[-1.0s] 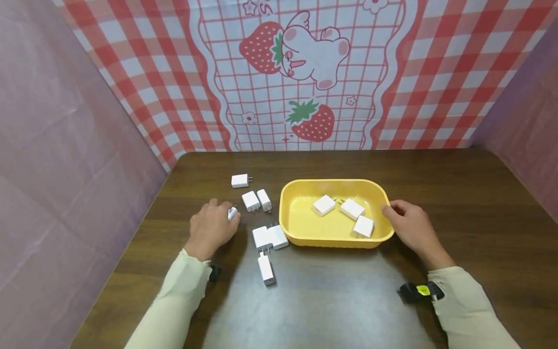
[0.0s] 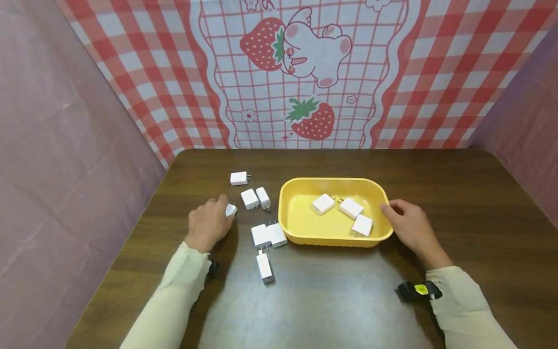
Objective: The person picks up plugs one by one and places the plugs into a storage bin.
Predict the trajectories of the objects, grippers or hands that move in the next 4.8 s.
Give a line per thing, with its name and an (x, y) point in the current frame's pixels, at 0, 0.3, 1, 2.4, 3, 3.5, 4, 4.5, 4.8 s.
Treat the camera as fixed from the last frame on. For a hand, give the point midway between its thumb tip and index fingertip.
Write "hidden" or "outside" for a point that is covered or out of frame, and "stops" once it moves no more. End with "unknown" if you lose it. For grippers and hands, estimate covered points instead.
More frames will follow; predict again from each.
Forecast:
white charger plug: (230, 210) (231, 210) (230, 210) (252, 202) (277, 202) (301, 204) (325, 204) (340, 218) (342, 220)
left hand: (234, 211) (232, 210) (235, 212) (259, 201) (283, 201) (306, 203) (324, 205) (339, 212) (339, 213)

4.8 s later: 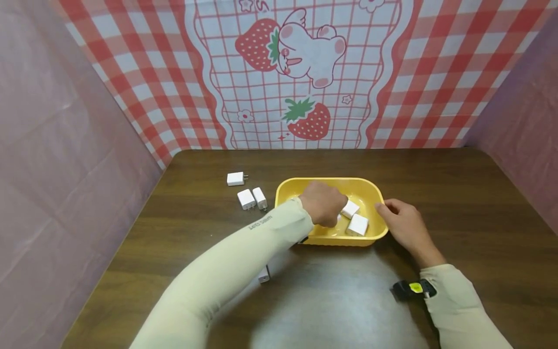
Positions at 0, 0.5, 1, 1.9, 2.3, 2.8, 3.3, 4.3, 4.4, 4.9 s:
left hand: (335, 213) (336, 213) (336, 211) (297, 186) (267, 181) (252, 195) (250, 200) (249, 205) stops

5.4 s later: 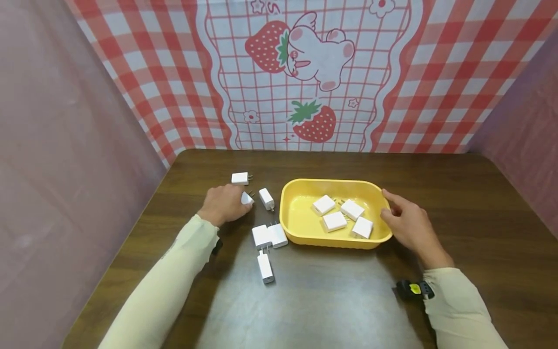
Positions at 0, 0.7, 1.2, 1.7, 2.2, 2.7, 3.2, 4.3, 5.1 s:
white charger plug: (247, 199) (256, 191) (274, 189) (292, 192) (313, 200) (322, 211) (325, 223) (325, 230) (325, 233)
left hand: (251, 200) (261, 193) (280, 191) (297, 193) (314, 205) (325, 213) (330, 225) (326, 232) (329, 230)

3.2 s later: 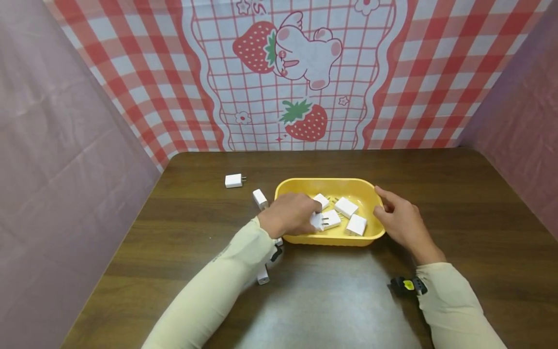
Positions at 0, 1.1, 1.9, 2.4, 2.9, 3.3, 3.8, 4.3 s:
white charger plug: (316, 221) (318, 228) (318, 231) (313, 232) stops
left hand: (323, 223) (320, 230) (323, 228) (317, 213) (297, 197) (278, 196) (268, 202) (257, 207)

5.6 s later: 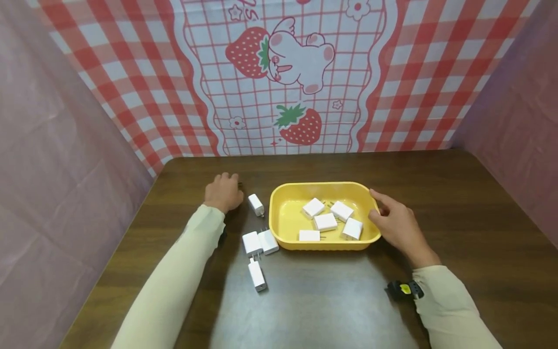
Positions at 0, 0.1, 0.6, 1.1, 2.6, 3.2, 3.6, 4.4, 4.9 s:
white charger plug: hidden hidden (236, 189) (236, 192) (255, 191) (273, 192) (286, 197) (300, 208) (301, 218)
left hand: (242, 184) (242, 184) (238, 188) (236, 197) (263, 189) (282, 191) (293, 197) (306, 209) (304, 213)

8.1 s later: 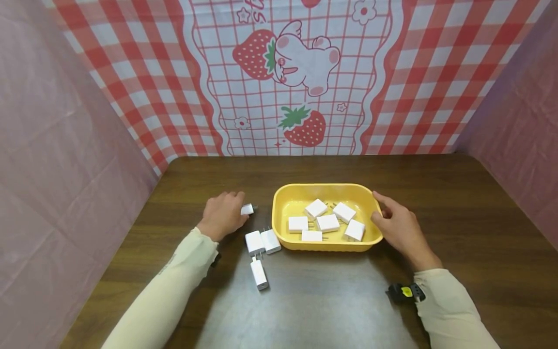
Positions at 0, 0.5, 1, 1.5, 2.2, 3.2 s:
white charger plug: (247, 209) (249, 213) (251, 213) (252, 213) (258, 204) (267, 199)
left hand: (250, 208) (253, 215) (256, 214) (256, 215) (264, 206) (275, 197)

